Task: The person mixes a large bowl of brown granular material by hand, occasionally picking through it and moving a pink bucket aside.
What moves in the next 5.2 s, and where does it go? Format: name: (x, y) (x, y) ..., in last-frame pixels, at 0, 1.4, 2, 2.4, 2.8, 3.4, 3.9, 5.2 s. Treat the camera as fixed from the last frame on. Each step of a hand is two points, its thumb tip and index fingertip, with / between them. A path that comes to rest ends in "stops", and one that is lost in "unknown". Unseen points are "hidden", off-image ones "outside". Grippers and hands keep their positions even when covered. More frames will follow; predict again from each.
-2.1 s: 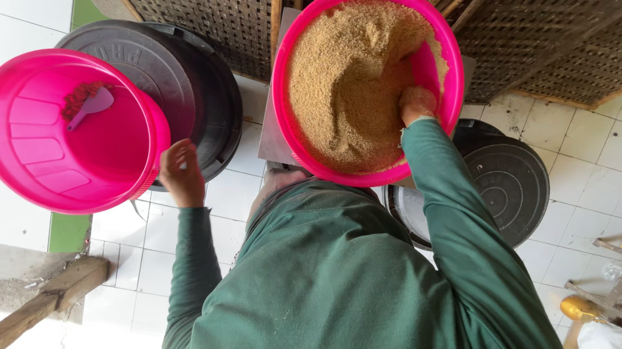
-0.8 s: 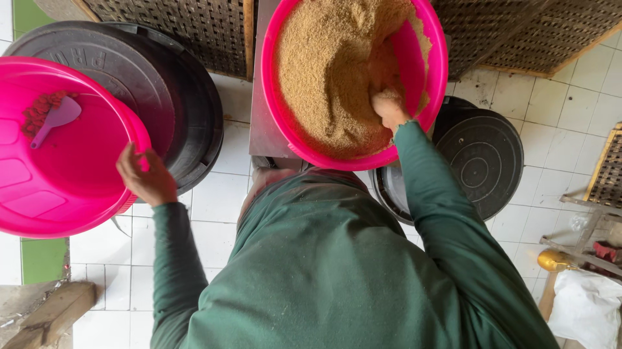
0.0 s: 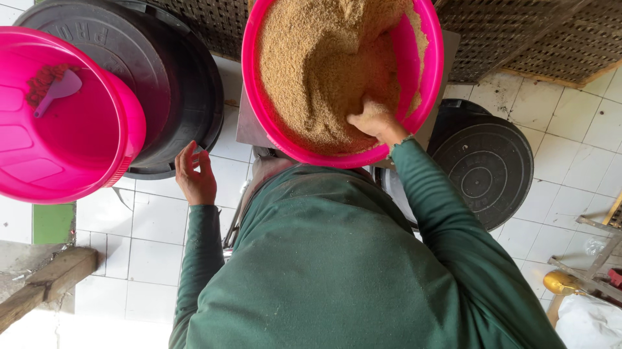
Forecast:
left hand: (204, 153)/(195, 142) (287, 96)/(260, 78) (316, 98)/(304, 79) (345, 85)/(344, 70) (301, 91)/(298, 77) (260, 110)/(254, 96) (275, 114)/(270, 99) (336, 92)/(335, 83)
right hand: (351, 113)/(362, 98) (369, 81)/(370, 74) (368, 80)/(368, 80) (362, 72)/(357, 73) (380, 55)/(384, 41) (387, 111)/(389, 108) (378, 82)/(376, 83) (362, 92)/(360, 92)

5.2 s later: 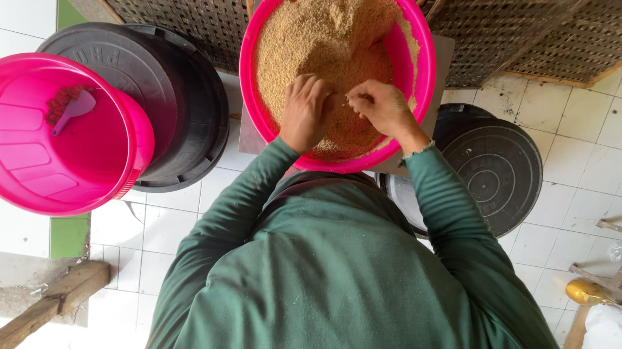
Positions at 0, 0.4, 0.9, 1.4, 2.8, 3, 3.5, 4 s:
pink bowl of brown grain: (337, 72) (332, 72) (330, 70) (329, 76) (327, 68) (328, 72) (327, 74) (326, 63)
left hand: (332, 99)/(331, 90) (270, 112)/(268, 109) (265, 113)/(263, 110) (266, 113)/(265, 111) (266, 110)/(264, 107) stops
right hand: (359, 99)/(357, 99) (371, 60)/(374, 60) (357, 55)/(347, 62) (352, 77)/(353, 67) (371, 70)/(366, 75) (368, 72)/(357, 71) (347, 79)/(342, 65) (354, 73)/(356, 67)

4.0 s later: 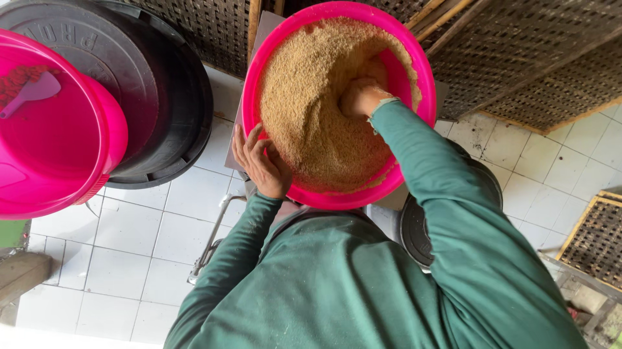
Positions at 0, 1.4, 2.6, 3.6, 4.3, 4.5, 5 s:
left hand: (269, 142)/(267, 139) (263, 142)/(263, 138) (355, 126)/(354, 114) (301, 146)/(299, 138) (345, 139)/(347, 130) (355, 136)/(357, 127) (358, 108)/(359, 96)
right hand: (353, 103)/(353, 96) (358, 121)/(359, 106) (361, 122)/(358, 115) (341, 149)/(341, 140) (351, 138)/(353, 134) (364, 137)/(365, 130) (360, 139)/(372, 112)

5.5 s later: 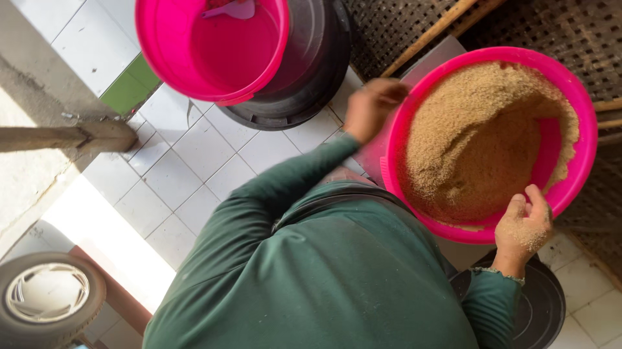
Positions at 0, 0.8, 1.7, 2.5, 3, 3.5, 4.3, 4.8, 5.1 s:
pink bowl of brown grain: (491, 144) (491, 144) (488, 136) (485, 136) (487, 138) (488, 133) (507, 149) stops
left hand: (397, 97)/(408, 86) (371, 86)/(351, 61) (391, 111)/(376, 94) (386, 107)/(370, 91) (389, 112)/(373, 96) (390, 112)/(375, 96) (485, 162)/(503, 145) (512, 163)/(520, 153) (442, 140)/(444, 134)
right hand: (520, 195)/(532, 186) (523, 144)/(529, 141) (492, 128)/(495, 125) (447, 173)/(455, 155) (506, 152)/(503, 142) (509, 133)/(506, 130) (512, 153)/(508, 151) (515, 162)/(509, 159) (482, 191)/(499, 186)

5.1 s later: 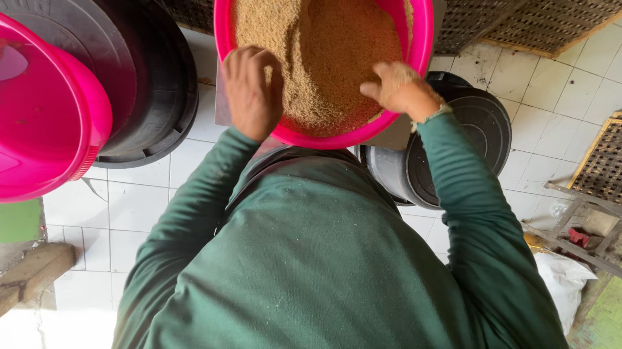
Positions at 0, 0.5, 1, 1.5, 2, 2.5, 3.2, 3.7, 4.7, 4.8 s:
pink bowl of brown grain: (324, 41) (324, 41) (324, 41) (324, 41) (333, 33) (316, 10) (320, 22) (322, 30) (328, 30) (328, 30)
left hand: (278, 66)/(272, 59) (48, 102)/(53, 101) (21, 124)/(2, 129) (35, 104)/outside (256, 98)/(242, 89) (243, 85)/(222, 75) (228, 50)/(213, 36) (231, 44)/(213, 33) (330, 41)/(331, 21) (335, 44)/(335, 27)
right hand: (362, 81)/(375, 64) (349, 76)/(358, 61) (371, 63)/(371, 52) (373, 67)/(375, 61) (372, 61)/(365, 48) (351, 4)/(356, 5) (357, 40)/(355, 34) (356, 36)/(352, 17) (353, 33)/(346, 25) (352, 38)/(345, 30)

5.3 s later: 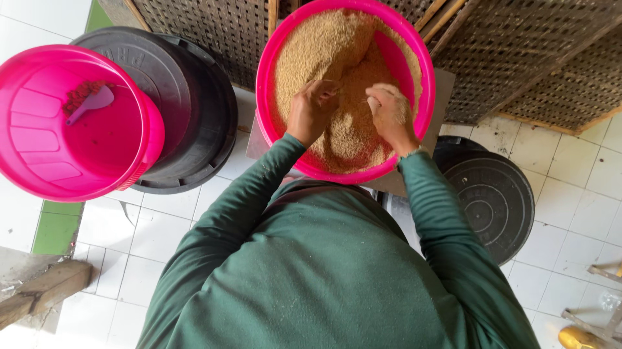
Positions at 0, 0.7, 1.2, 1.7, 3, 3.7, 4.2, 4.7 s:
left hand: (336, 100)/(336, 86) (344, 101)/(347, 90) (343, 98)/(351, 89) (343, 100)/(343, 98) (344, 112)/(341, 103) (332, 107)/(330, 97) stops
right hand: (366, 100)/(367, 89) (352, 99)/(347, 100) (356, 99)/(355, 94) (386, 86)/(384, 81) (380, 73)/(383, 85) (388, 97)/(385, 93) (383, 97)/(386, 98) (375, 87)/(374, 82)

